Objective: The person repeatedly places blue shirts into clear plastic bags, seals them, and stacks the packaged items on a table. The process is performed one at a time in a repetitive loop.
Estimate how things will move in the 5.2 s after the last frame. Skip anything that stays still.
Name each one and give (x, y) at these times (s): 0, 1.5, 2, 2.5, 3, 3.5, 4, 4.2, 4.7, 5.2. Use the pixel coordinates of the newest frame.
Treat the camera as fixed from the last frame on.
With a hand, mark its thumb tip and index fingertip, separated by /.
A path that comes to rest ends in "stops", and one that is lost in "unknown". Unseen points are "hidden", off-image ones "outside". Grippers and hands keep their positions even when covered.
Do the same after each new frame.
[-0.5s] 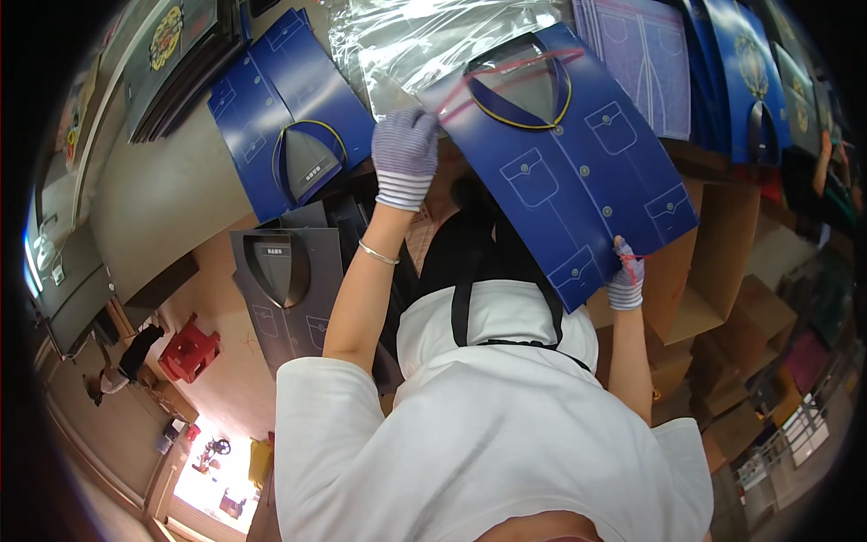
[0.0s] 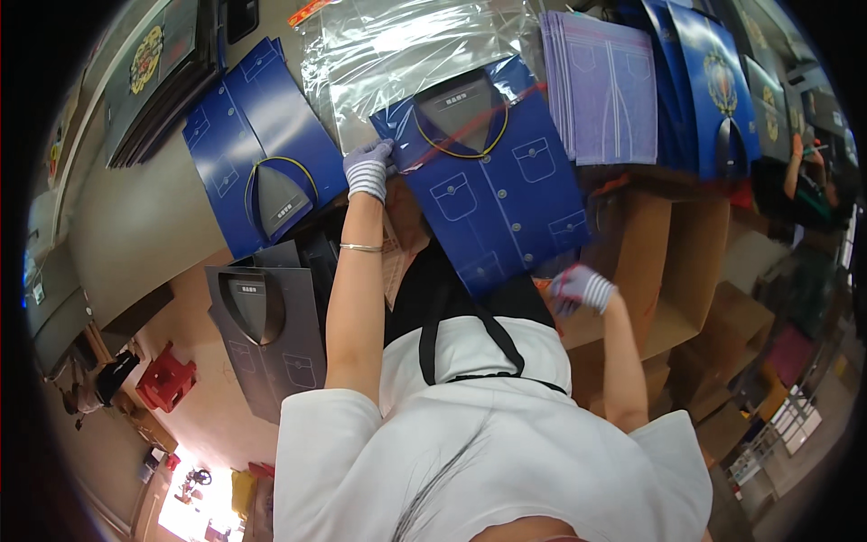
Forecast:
blue paper shirt: (490, 176) (491, 180) (507, 172) (566, 131) (470, 84) (468, 72) (466, 67) (451, 67) (452, 83) (451, 103)
clear plastic bag with red strip: (433, 75) (474, 111) (506, 162) (566, 138) (470, 89) (467, 76) (468, 72) (454, 72) (455, 88) (452, 108)
light purple paper trousers: (610, 89) (610, 89) (610, 89) (610, 89) (610, 89) (626, 163) (551, 235) (555, 237) (500, 189) (439, 87)
left hand: (391, 135)/(389, 138) (406, 169)/(405, 166) (440, 265)/(441, 265) (472, 314)/(478, 299) (432, 190)/(425, 175) (452, 144)/(455, 133) (467, 131)/(463, 125) (460, 142)/(457, 135) (476, 168)/(475, 159) (396, 200)/(405, 201)
right hand: (557, 290)/(555, 295) (574, 165)/(570, 156) (572, 253)/(568, 248) (625, 219)/(628, 204) (552, 235)/(543, 225) (620, 221)/(611, 220) (550, 293)/(543, 299) (555, 301)/(548, 304) (532, 247)/(519, 249) (489, 202)/(489, 193)

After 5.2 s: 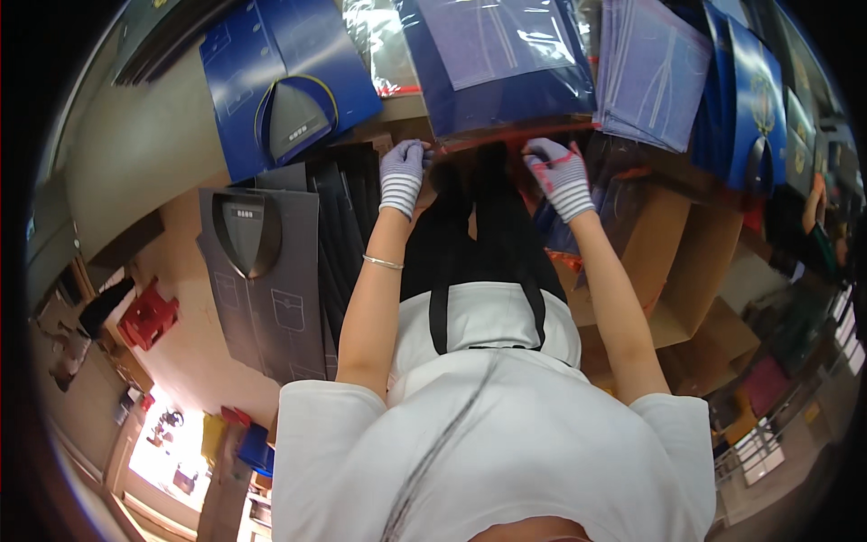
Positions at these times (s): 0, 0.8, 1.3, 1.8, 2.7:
blue paper shirt: (499, 51) (484, 44) (469, 35) (459, 36) (459, 36)
clear plastic bag with red strip: (499, 57) (484, 48) (469, 35) (459, 36) (459, 36)
light purple paper trousers: (494, 30) (489, 30) (474, 22) (461, 26) (461, 26)
left hand: (421, 143)/(429, 145) (414, 138)/(424, 142) (367, 100)/(401, 87) (609, 238)/(635, 226) (494, 166)/(501, 165)
right hand: (521, 159)/(521, 151) (697, 219)/(700, 214) (547, 114)/(537, 111) (539, 58)/(558, 61) (536, 195)/(533, 190)

